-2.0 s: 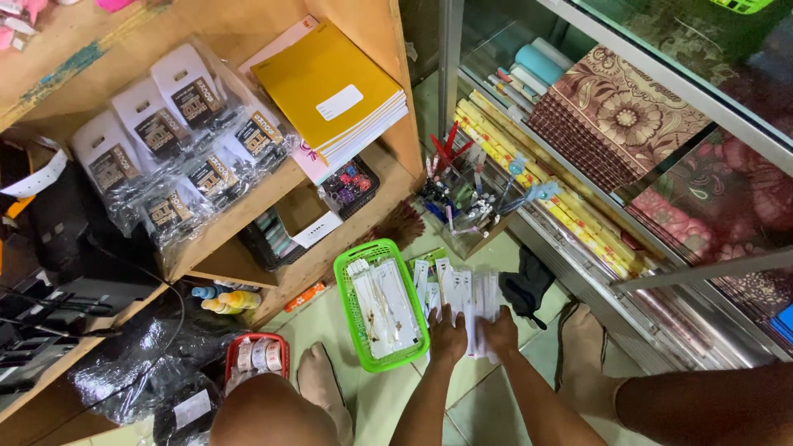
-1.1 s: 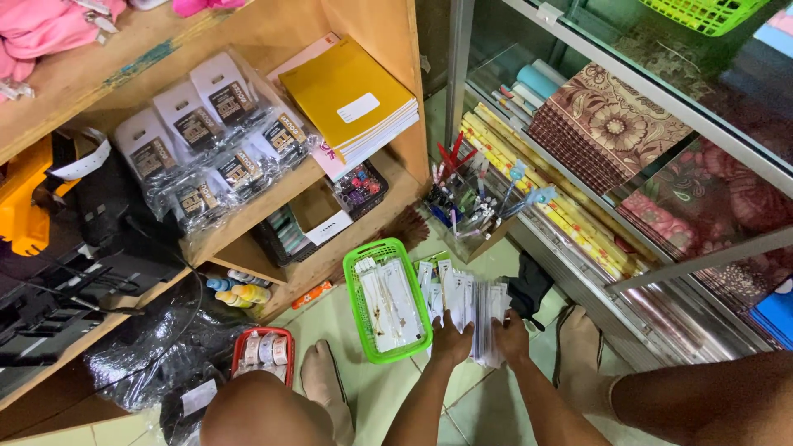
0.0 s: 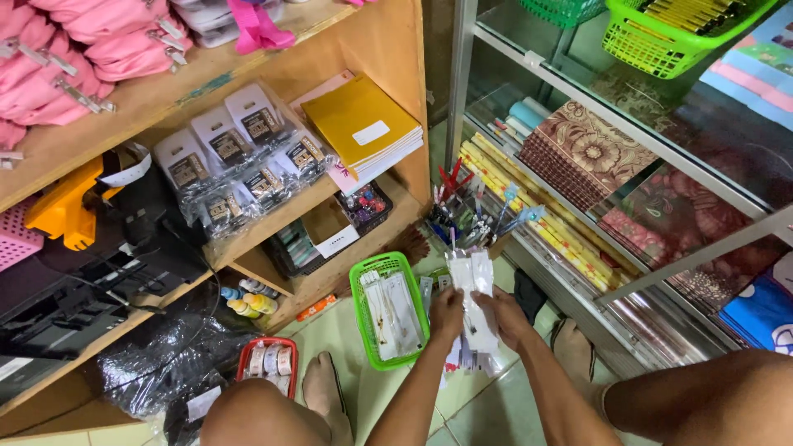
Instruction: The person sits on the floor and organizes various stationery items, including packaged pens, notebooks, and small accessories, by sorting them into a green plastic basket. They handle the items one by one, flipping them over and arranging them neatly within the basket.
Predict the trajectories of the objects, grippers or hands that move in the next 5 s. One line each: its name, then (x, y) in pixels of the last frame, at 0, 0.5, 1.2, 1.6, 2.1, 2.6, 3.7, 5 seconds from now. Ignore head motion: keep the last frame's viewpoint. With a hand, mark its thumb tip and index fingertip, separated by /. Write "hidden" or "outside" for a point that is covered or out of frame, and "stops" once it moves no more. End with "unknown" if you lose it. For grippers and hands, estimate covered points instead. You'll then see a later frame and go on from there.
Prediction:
white jewelry card with black clover charm: (466, 295) (443, 242) (412, 209) (400, 207) (392, 216) (387, 213) (398, 224) (387, 220)
white jewelry card with gold bracelet: (482, 304) (482, 220) (463, 185) (453, 186) (445, 203) (439, 202) (435, 213) (459, 186)
wide clear jewelry packet with white hang tab: hidden (461, 221) (434, 173) (423, 175) (413, 188) (415, 210) hidden (416, 200)
left hand: (460, 291)/(463, 293) (440, 232)/(446, 239) (410, 201)/(412, 190) (398, 202)/(398, 196) (395, 203)/(395, 188) (407, 201)/(411, 199) (403, 210)/(406, 194) (407, 198)/(416, 195)
right hand: (476, 295)/(470, 289) (473, 217)/(468, 210) (452, 186)/(441, 179) (442, 185)/(430, 180) (436, 199)/(424, 190) (433, 207)/(425, 199) (435, 213)/(431, 210) (434, 211)/(436, 199)

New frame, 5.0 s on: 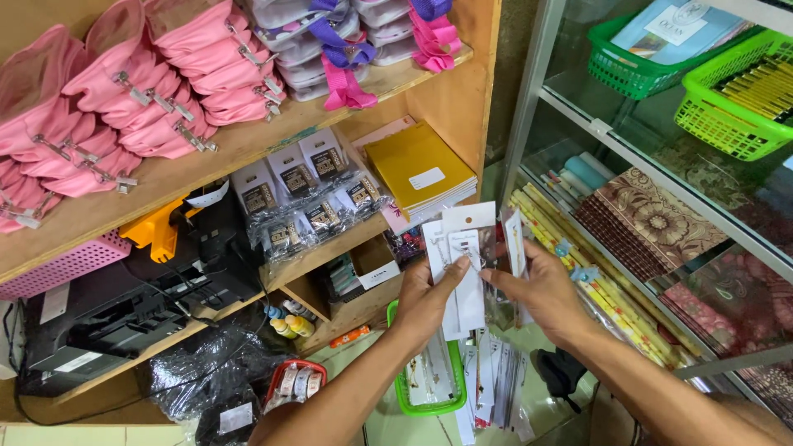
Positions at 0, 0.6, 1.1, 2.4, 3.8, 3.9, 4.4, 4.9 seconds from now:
white jewelry card with black clover charm: (441, 279) (446, 294) (426, 278) (444, 287) (429, 255) (433, 256) (432, 277) (438, 287)
white jewelry card with gold bracelet: (515, 254) (529, 241) (514, 248) (587, 223) (565, 239) (548, 236) (526, 239) (534, 240)
wide clear jewelry packet with white hang tab: (471, 263) (478, 253) (434, 230) (533, 238) (507, 215) (503, 214) (513, 210) (452, 211)
white jewelry card in clear sleeve: hidden hidden hidden hidden hidden hidden (450, 244) (445, 269)
left hand: (465, 262)/(471, 257) (471, 265)/(472, 269) (429, 240)/(432, 237) (484, 284)/(475, 278) (452, 252)/(448, 241) (458, 258)/(455, 249) (471, 266)/(463, 268) (470, 261)/(467, 261)
right hand: (488, 275)/(490, 263) (503, 262)/(499, 259) (500, 282)/(490, 274) (550, 225)/(556, 231) (535, 232)/(532, 226) (518, 245)/(516, 240) (505, 265)/(500, 255) (512, 267)/(506, 256)

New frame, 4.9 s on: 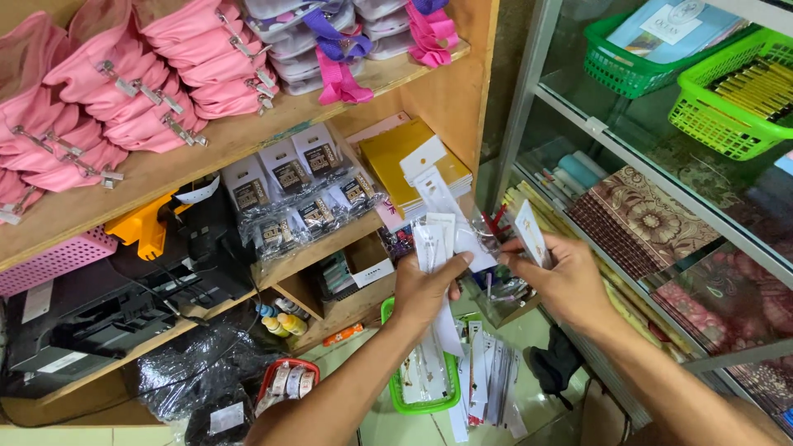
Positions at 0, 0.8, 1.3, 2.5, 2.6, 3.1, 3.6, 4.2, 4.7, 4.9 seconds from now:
white jewelry card with black clover charm: (436, 285) (430, 279) (427, 274) (369, 294) (369, 299) (374, 301) (391, 307) (375, 298) (393, 297) (404, 303)
white jewelry card with gold bracelet: (533, 238) (551, 231) (529, 241) (465, 304) (460, 315) (446, 318) (430, 301) (435, 304) (425, 340) hidden
wide clear jewelry packet with white hang tab: (451, 208) (444, 226) (442, 220) (438, 309) (435, 323) (423, 338) (423, 338) (423, 338) hidden hidden
white jewelry card in clear sleeve: (444, 266) hidden hidden hidden hidden hidden (398, 292) (367, 293) (394, 293) (411, 303)
left hand: (469, 259)/(466, 258) (446, 238)/(439, 235) (450, 239)/(448, 241) (379, 262)/(379, 279) (381, 269)/(384, 279) (381, 277)/(386, 278) (415, 284)/(417, 285) (369, 273)/(382, 272) (397, 278)/(401, 275) (414, 286)/(414, 277)
right hand: (511, 264)/(505, 253) (517, 252)/(514, 240) (511, 263)/(509, 253) (460, 322)/(459, 321) (454, 332)/(456, 330) (440, 331)/(447, 321) (432, 299)/(430, 293) (447, 316)/(448, 309) (433, 309)/(430, 305) (407, 315)/(412, 308)

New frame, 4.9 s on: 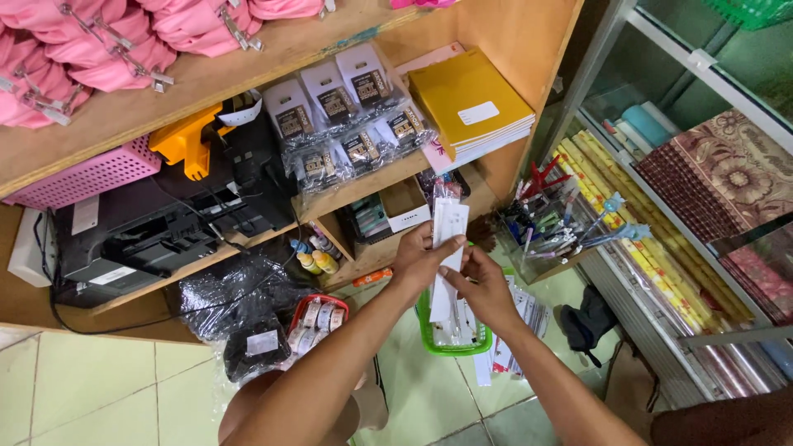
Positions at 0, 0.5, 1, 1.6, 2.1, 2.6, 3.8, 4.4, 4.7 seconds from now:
white jewelry card with black clover charm: (445, 258) (445, 243) (413, 262) (455, 292) (462, 286) hidden hidden hidden hidden
white jewelry card in clear sleeve: (454, 258) (478, 241) (471, 294) hidden hidden hidden hidden hidden hidden
white necklace card in clear sleeve: hidden hidden hidden hidden hidden hidden (533, 324) (526, 205) (514, 179)
white necklace card with black pendant: hidden hidden hidden hidden hidden hidden (547, 327) (569, 213) (595, 192)
left hand: (460, 240)/(459, 231) (449, 231)/(456, 221) (417, 253)/(415, 245) (446, 279)/(440, 273) (441, 308)/(426, 278) (443, 304)/(434, 279) (486, 294)/(485, 273) (525, 203)/(525, 199) (516, 183)/(512, 179)
right hand: (448, 270)/(453, 264) (473, 249)/(475, 246) (465, 297)/(476, 289) (460, 296)/(463, 283) (461, 316)/(458, 301) (484, 289)/(487, 283) (545, 324)/(544, 318) (566, 209)/(560, 201) (597, 188)/(582, 175)

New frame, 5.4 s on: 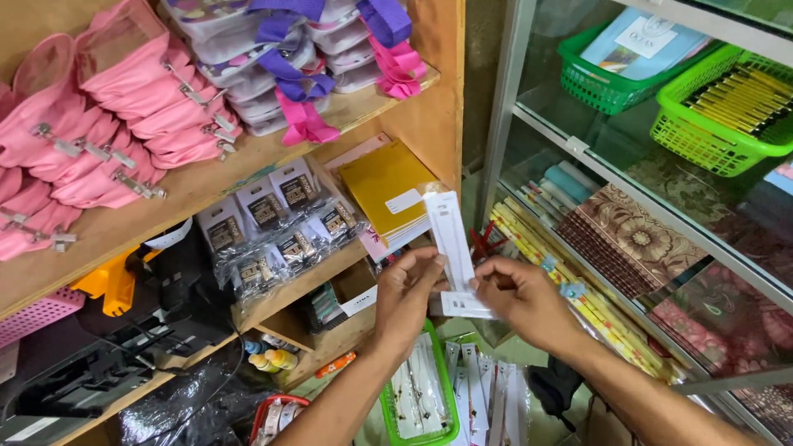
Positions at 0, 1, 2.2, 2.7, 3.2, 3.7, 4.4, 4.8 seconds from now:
white necklace card in clear sleeve: (451, 243) (397, 285) (419, 304) (422, 369) (432, 423) stops
white necklace card with black pendant: (468, 305) (466, 340) (480, 315) (488, 307) (514, 314) (489, 304) (450, 277) (471, 299)
left hand: (440, 260)/(446, 254) (399, 269)/(431, 240) (429, 290)/(426, 287) (420, 344)/(417, 338) (422, 320)/(411, 304) (483, 310)/(485, 306) (442, 289)/(443, 279) (466, 311)/(466, 301)
right hand: (479, 287)/(471, 282) (464, 320)/(462, 331) (492, 303)/(477, 295) (501, 303)/(487, 291) (504, 300)/(495, 281) (504, 295)/(500, 288) (478, 338)/(471, 332) (472, 354)/(482, 287)

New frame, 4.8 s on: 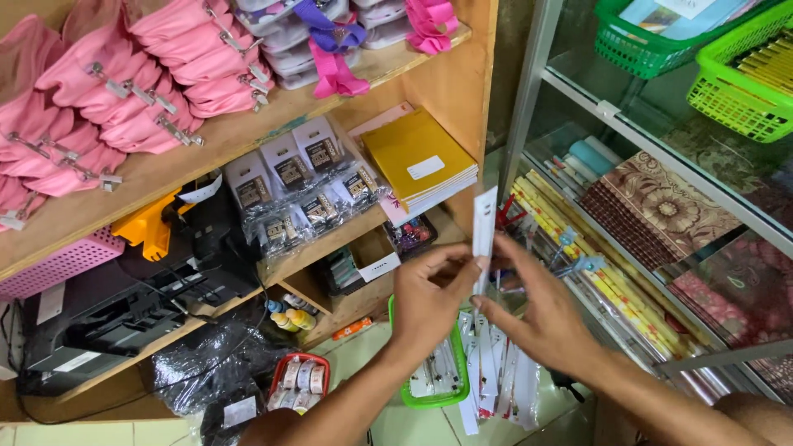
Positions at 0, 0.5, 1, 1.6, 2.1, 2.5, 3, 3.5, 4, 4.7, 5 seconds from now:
white necklace card with black pendant: (483, 248) (497, 268) (503, 250) (460, 261) (443, 329) (435, 329) stops
left hand: (477, 260)/(478, 253) (476, 257)/(470, 239) (494, 271)/(486, 243) (451, 259)/(453, 253) (439, 324)/(434, 314) (439, 357)/(434, 331) (466, 345)/(463, 331) (423, 312)/(410, 299) (422, 323)/(397, 307) (423, 349)/(393, 325) (428, 340)/(406, 318)
right hand: (481, 302)/(494, 237) (501, 285)/(479, 274) (502, 281)/(491, 265) (470, 304)/(465, 286) (454, 352)/(456, 340) (480, 342)/(481, 332) (508, 373)/(520, 367) (460, 359)/(456, 332) (488, 383)/(477, 355) (478, 398)/(470, 372) (490, 397)/(484, 372)

